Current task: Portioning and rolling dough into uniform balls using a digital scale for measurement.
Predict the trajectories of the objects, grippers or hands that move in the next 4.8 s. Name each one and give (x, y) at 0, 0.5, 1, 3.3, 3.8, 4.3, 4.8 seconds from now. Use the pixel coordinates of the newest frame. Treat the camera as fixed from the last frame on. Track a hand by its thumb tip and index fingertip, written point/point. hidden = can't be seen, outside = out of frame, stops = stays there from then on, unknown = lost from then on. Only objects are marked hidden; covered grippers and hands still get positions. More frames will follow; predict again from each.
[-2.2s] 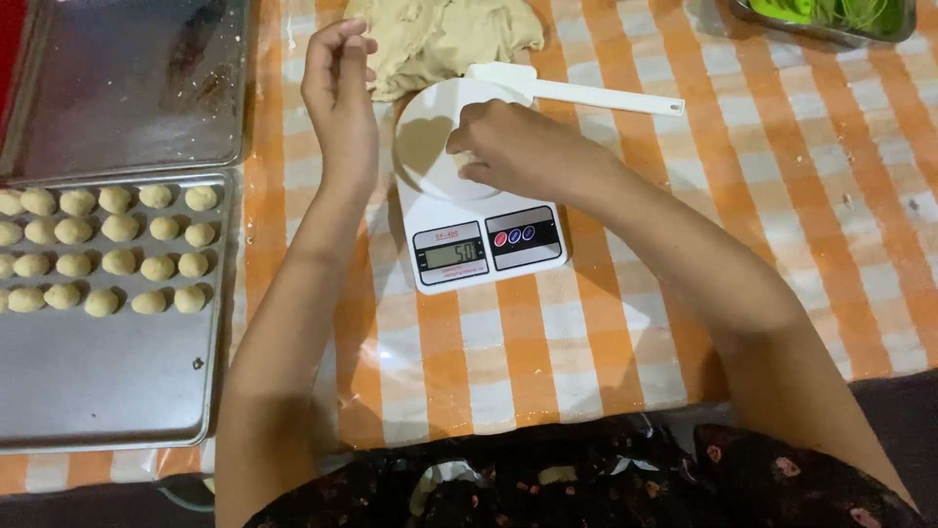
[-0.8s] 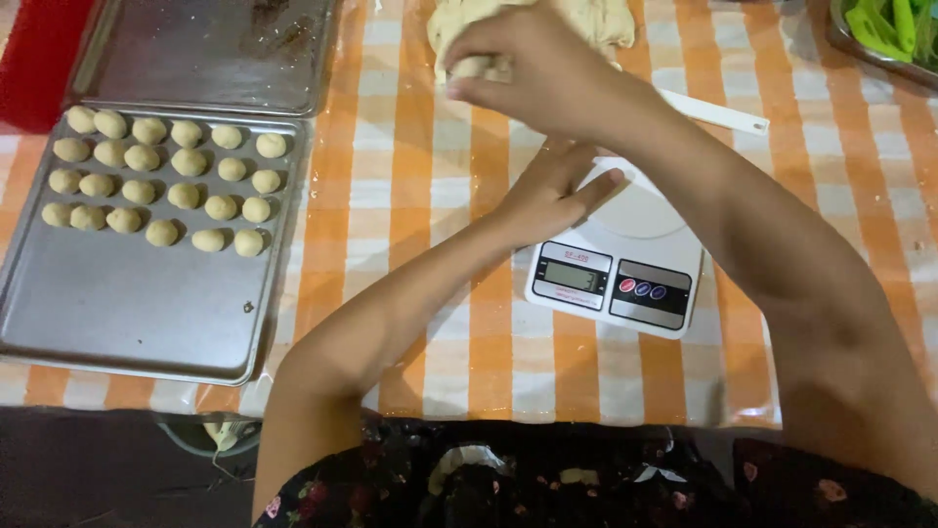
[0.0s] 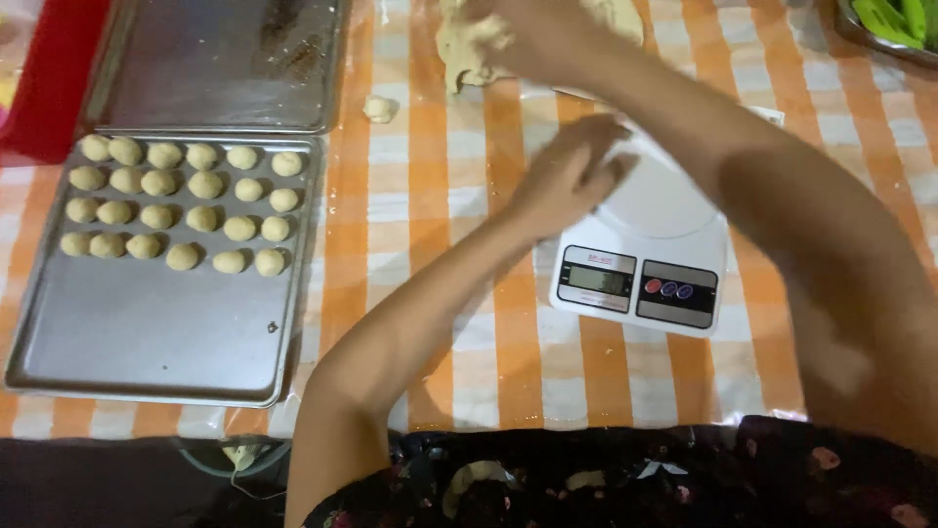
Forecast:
white plastic spatula: (762, 114) (634, 82) (655, 53) (528, 78) hidden hidden hidden
large dough mass: (476, 44) (476, 44) (476, 44) (477, 44) (507, 70) (516, 86) (458, 49)
left hand: (624, 157)/(629, 131) (494, 106)/(499, 55) (486, 105)/(496, 66) (467, 90)/(474, 61) (460, 98)/(458, 81) (443, 102)/(434, 87) (438, 118)/(435, 87)
right hand: (483, 41)/(475, 28) (621, 104)/(631, 75) (647, 71)/(642, 34) (542, 29)/(534, 51) unknown

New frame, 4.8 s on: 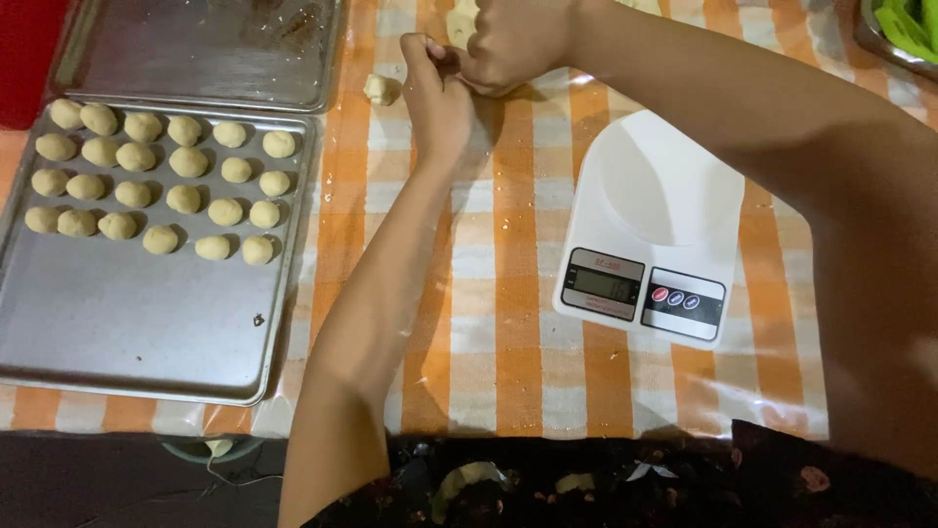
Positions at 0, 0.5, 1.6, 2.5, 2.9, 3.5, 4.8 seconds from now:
white digital kitchen scale: (652, 229) (652, 229) (652, 229) (652, 229) (647, 215) (556, 206) (559, 218)
white plastic spatula: hidden (507, 29) (524, 64) (675, 28) (882, 194) (736, 115) (662, 34)
large dough mass: (465, 21) (540, 34) (484, 51) outside stops
small dough piece: hidden hidden hidden (495, 83) (491, 76) (486, 75) (459, 60)
left hand: (441, 93)/(439, 59) (452, 83)/(454, 62) (445, 69)/(442, 50) (466, 57)/(476, 44) (476, 66)/(483, 52) (483, 72)/(474, 52) (466, 73)/(455, 53)
right hand: (463, 69)/(501, 60) (457, 36)/(503, 25) (467, 34)/(492, 35) outside/(716, 12) (684, 181)/(731, 148) (540, 165)/(595, 117) (540, 64)/(541, 18)

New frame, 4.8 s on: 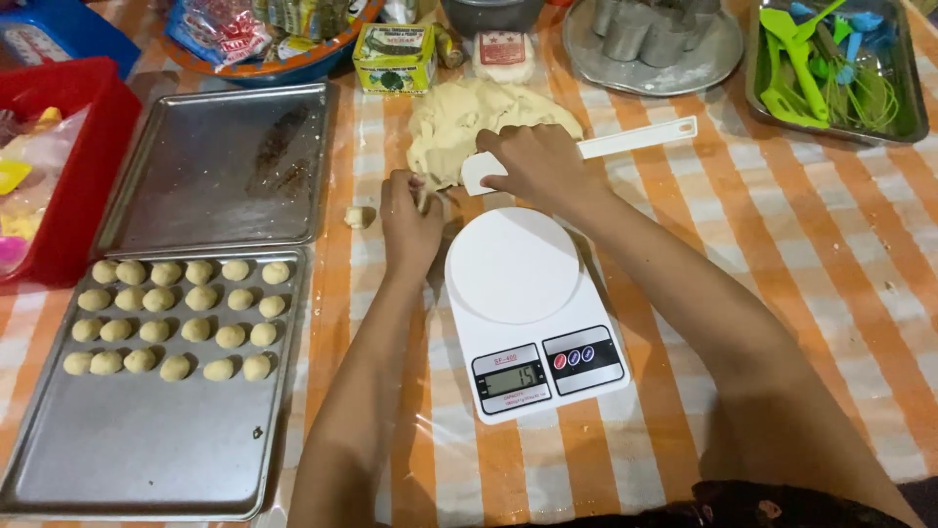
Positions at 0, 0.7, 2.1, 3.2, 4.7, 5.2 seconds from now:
white digital kitchen scale: (531, 311) (531, 311) (531, 311) (531, 311) (525, 311) (515, 252)
white plastic spatula: (586, 150) (482, 93) (518, 102) (667, 188) stops
small dough piece: (425, 191) (410, 177) (428, 185) (506, 198) stops
left hand: (432, 200)/(421, 186) (422, 202)/(413, 177) (439, 200)/(420, 171) (520, 189)/(500, 179) (426, 178)/(428, 165) (427, 179)/(429, 169)
right hand: (493, 184)/(488, 150) (449, 147)/(451, 169) (487, 151)/(486, 169) (515, 241)/(514, 176) (543, 296)/(505, 253) (499, 277)/(491, 180)

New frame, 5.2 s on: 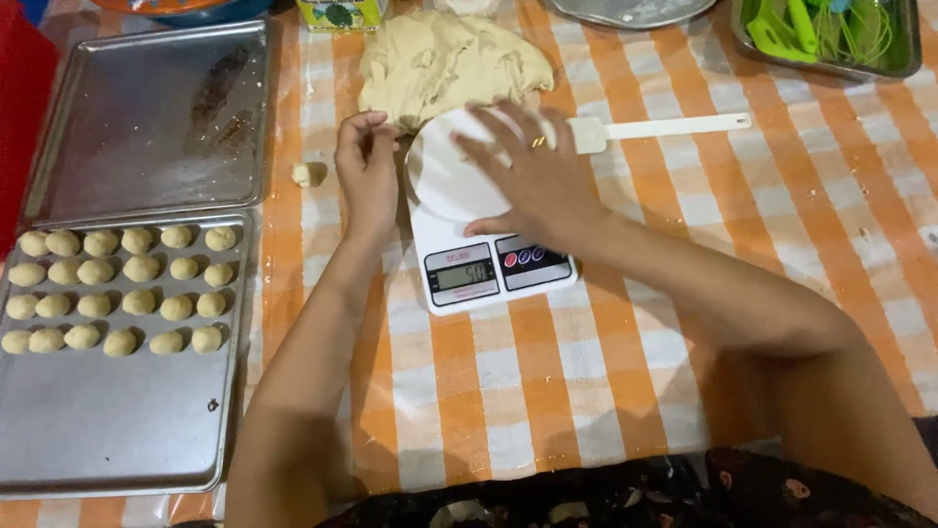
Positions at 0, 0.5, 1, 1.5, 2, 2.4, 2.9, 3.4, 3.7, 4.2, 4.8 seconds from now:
white digital kitchen scale: (481, 208) (487, 210) (491, 214) (491, 214) (491, 214) (491, 214) (488, 212) (507, 285) (513, 311) (517, 307) (522, 307)
small dough piece: (476, 154) (476, 154) (476, 154) (476, 154) (469, 159) (478, 142) (392, 125) (373, 112) (357, 104) (340, 136) hidden
left hand: (382, 130)/(384, 118) (416, 139)/(421, 123) (407, 128)/(416, 126) (408, 131)/(419, 129) (409, 136)/(416, 128) (480, 152)/(483, 111) (372, 103)/(391, 95) (399, 89)/(396, 85) (382, 96)/(377, 79) (351, 145)/(350, 130) (373, 123)/(361, 96)
right hand: (465, 235)/(451, 128) (493, 209)/(492, 90) (518, 143)/(508, 111) (514, 141)/(509, 115) (474, 197)/(456, 177) (484, 161)/(479, 130) (471, 209)/(471, 127) (498, 301)/(485, 201) (503, 332)/(511, 241) (507, 331)/(511, 236) (521, 273)/(516, 194)

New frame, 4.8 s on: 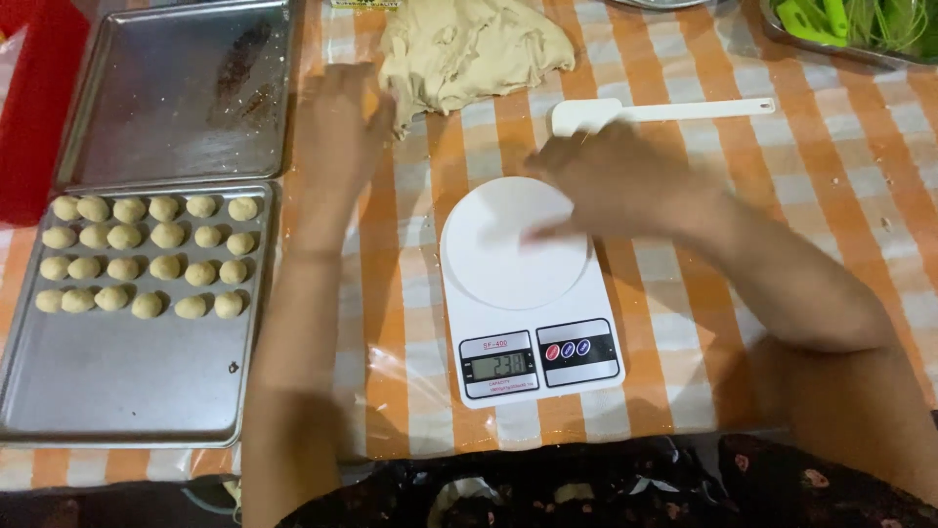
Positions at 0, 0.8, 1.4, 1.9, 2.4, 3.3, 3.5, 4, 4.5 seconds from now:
white plastic spatula: (660, 113) (536, 79) (494, 63) (518, 99) (537, 111) (563, 131) (564, 132) (526, 91) (510, 98)
left hand: (387, 93)/(376, 65) (398, 118)/(411, 97) (392, 138)/(399, 145) (396, 124)/(404, 125) (400, 136)/(405, 143) (396, 143)/(414, 106) (394, 134)/(408, 108) (386, 122)/(381, 129) (395, 124)/(385, 122)
right hand: (528, 247)/(526, 169) (510, 73)/(536, 66) (403, 76)/(424, 65) (419, 90)/(446, 82) (440, 103)/(468, 95) (488, 113)/(515, 101) (487, 109)/(518, 102) (415, 85)/(442, 65) (427, 93)/(442, 83)

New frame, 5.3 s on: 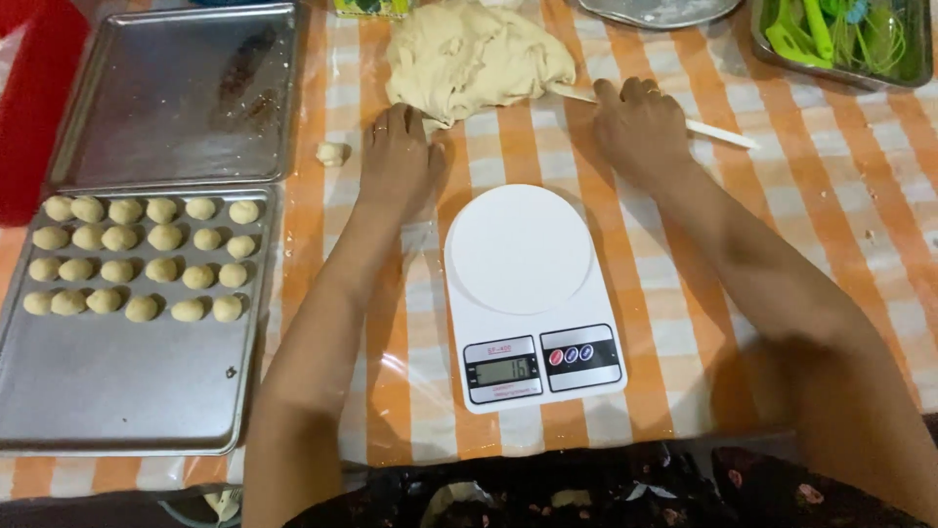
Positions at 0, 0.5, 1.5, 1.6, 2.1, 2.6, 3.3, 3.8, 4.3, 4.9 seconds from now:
small dough piece: (431, 128) (435, 135) (530, 128) (531, 129) (527, 194) (526, 253) (526, 261) (551, 202) (563, 160) (578, 150)
left hand: (432, 148)/(417, 115) (435, 145)/(426, 119) (538, 137)/(548, 121) (537, 141)/(542, 124) (460, 105)/(477, 118) (410, 114)/(410, 103) (471, 130)/(495, 104) (554, 228)/(547, 162) (548, 163)/(550, 143) (568, 169)/(570, 153)
right hand: (628, 112)/(616, 109) (578, 118)/(600, 90) (527, 172)/(539, 110) (529, 165)/(545, 108) (546, 192)/(529, 187) (534, 244)/(532, 254) (523, 296)/(489, 234) (552, 220)/(544, 199) (548, 180)/(559, 145) (568, 164)/(564, 134)

